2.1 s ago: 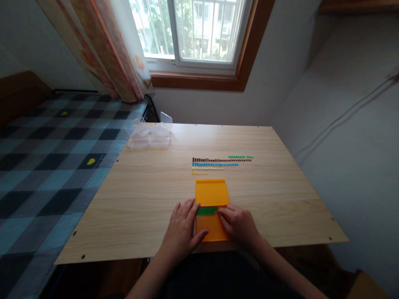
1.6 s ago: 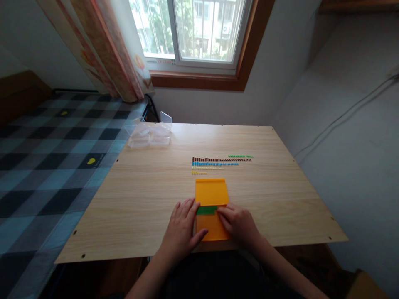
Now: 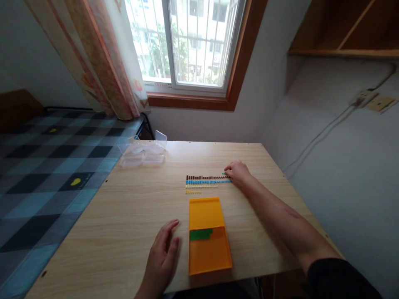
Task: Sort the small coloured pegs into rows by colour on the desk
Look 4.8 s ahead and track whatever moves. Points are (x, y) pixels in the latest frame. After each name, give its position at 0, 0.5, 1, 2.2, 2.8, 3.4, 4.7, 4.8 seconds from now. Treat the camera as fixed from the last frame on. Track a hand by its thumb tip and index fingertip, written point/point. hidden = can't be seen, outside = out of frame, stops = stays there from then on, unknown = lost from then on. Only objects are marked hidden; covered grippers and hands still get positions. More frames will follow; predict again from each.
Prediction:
small green peg: (223, 174) (223, 173) (224, 187) (212, 257) (212, 257) (212, 257) (216, 244) (217, 245)
small green peg: (225, 174) (225, 173) (225, 186) (217, 245) (213, 235) stops
left hand: (175, 237)/(177, 223) (177, 237)/(179, 224) (183, 238)/(184, 227) (196, 241)/(201, 234) stops
right hand: (226, 171)/(225, 171) (224, 173)/(223, 174) (225, 189)/(224, 190) (224, 243)/(219, 246) (216, 238)/(214, 239) (218, 240)/(213, 240) (221, 241)/(217, 244) (222, 242)/(218, 244)

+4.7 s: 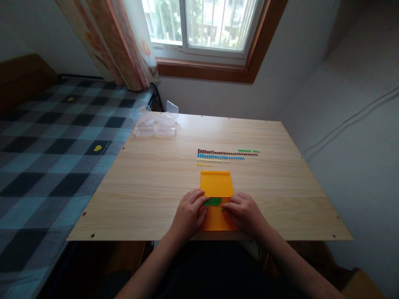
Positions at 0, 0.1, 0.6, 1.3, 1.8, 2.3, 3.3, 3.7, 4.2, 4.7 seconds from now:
left hand: (205, 206)/(210, 199) (206, 206)/(210, 199) (205, 206)/(209, 200) (206, 206)/(209, 199) (206, 206)/(210, 199) (205, 205)/(209, 199) (204, 204)/(209, 198) (193, 198)/(198, 197) (188, 194)/(192, 194) (189, 194)/(193, 194)
right hand: (227, 208)/(223, 209) (228, 209)/(224, 210) (225, 207)/(222, 209) (224, 206)/(222, 208) (227, 207)/(224, 208) (229, 208)/(227, 210) (226, 206)/(225, 208) (251, 165)/(248, 166) (239, 147)/(238, 148) (236, 147)/(235, 148)

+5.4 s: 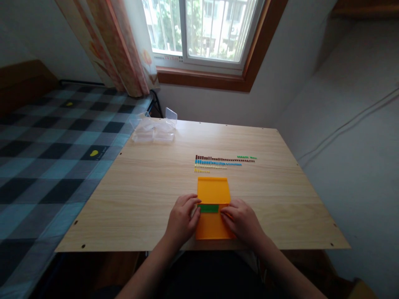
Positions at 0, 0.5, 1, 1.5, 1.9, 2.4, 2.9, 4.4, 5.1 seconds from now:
small green peg: (238, 157) (238, 157) (238, 157) (238, 157) (238, 157) (238, 157) (239, 153) (226, 227) (222, 211)
right hand: (224, 214)/(221, 215) (225, 213)/(223, 214) (223, 213)/(220, 213) (223, 212)/(221, 213) (224, 211)/(221, 212) (249, 159)/(247, 159) (239, 155)/(238, 156) (234, 224)/(231, 228) (228, 212)/(226, 214)

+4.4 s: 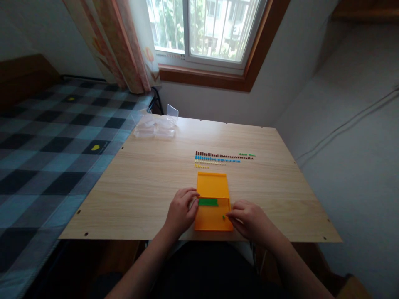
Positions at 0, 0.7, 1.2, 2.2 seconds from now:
small green peg: (224, 218) (220, 204) stops
right hand: (231, 217)/(229, 221) (225, 206)/(224, 208) (223, 206)/(220, 207) (222, 207)/(220, 207)

